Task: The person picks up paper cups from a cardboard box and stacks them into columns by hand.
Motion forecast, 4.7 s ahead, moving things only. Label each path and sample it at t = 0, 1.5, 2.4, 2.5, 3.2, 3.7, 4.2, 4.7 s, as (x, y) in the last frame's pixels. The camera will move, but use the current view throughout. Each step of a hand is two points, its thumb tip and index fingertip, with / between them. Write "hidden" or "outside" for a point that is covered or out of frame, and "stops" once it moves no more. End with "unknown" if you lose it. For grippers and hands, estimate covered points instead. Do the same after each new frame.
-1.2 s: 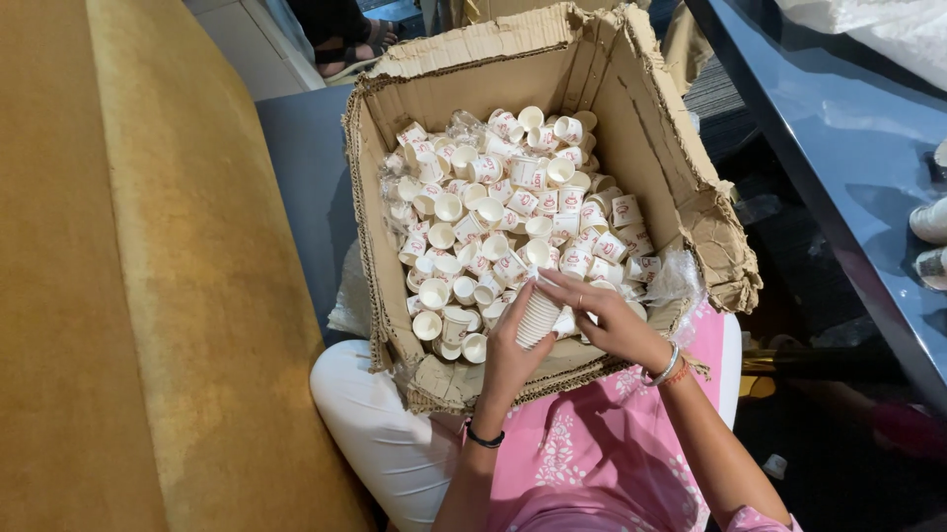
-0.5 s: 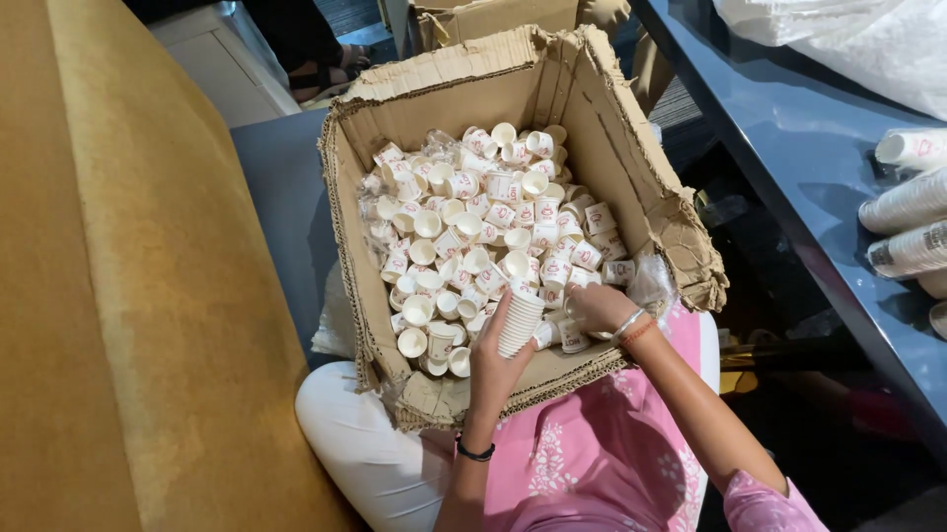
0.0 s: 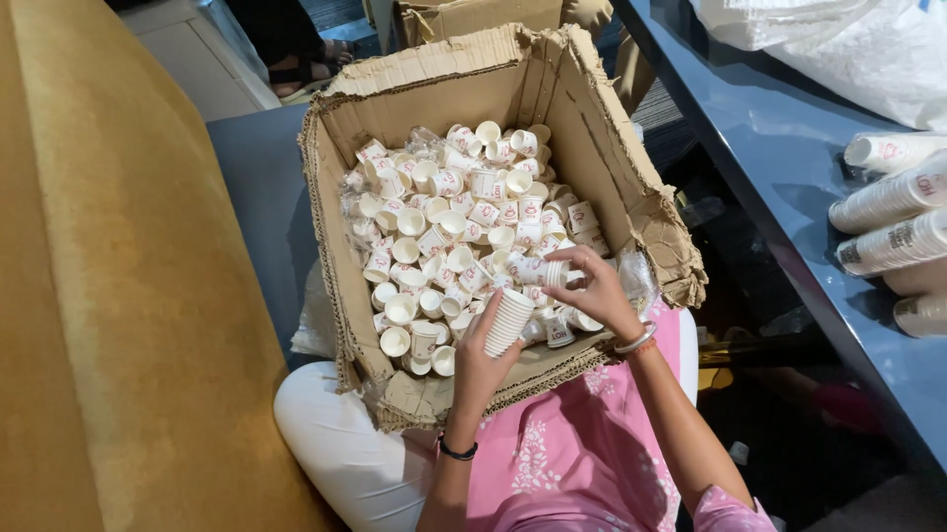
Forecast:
tall stack of paper cups: (507, 321) (525, 327) (528, 327) (532, 331) (532, 314) (570, 268) stops
short stack of paper cups: (542, 272) (574, 275) hidden hidden hidden hidden hidden hidden
left hand: (517, 341)/(496, 288) (522, 353)/(522, 297) (527, 354)/(525, 299) (530, 356)/(531, 303) (523, 340)/(489, 295) (504, 331)/(499, 316) (446, 295)/(427, 281) (378, 226)/(372, 229)
right hand: (547, 293)/(550, 258) (579, 279)/(574, 253) (567, 276)/(568, 254) (556, 301)/(542, 273) (549, 313)/(525, 300) (585, 273)/(565, 257) (579, 288)/(569, 245) (582, 279)/(567, 248)

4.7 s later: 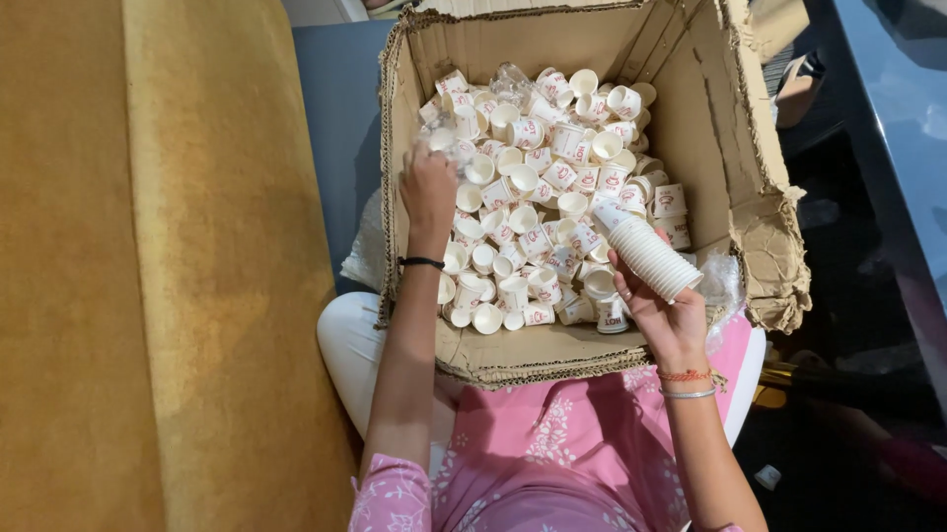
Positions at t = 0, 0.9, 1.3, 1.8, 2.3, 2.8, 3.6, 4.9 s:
tall stack of paper cups: (647, 251) (604, 276) (603, 277) (610, 267) (606, 261) (591, 268) (574, 264) (864, 276)
clear plastic sleeve: (441, 148) (548, 203) (569, 195) (581, 197) (595, 236) (584, 257) (574, 262) (861, 275)
left hand: (451, 166)/(444, 168) (550, 237)/(545, 243) (548, 243)/(549, 241) (562, 248)/(567, 235) (593, 281)/(593, 276) (608, 300)/(604, 297) (581, 285)/(556, 246) (626, 311)/(619, 278)
right hand: (664, 267)/(653, 230) (621, 309)/(609, 250) (615, 300)/(605, 240) (614, 285)/(616, 242) (621, 284)/(628, 260) (610, 299)/(622, 243) (604, 288)/(601, 284) (789, 295)/outside

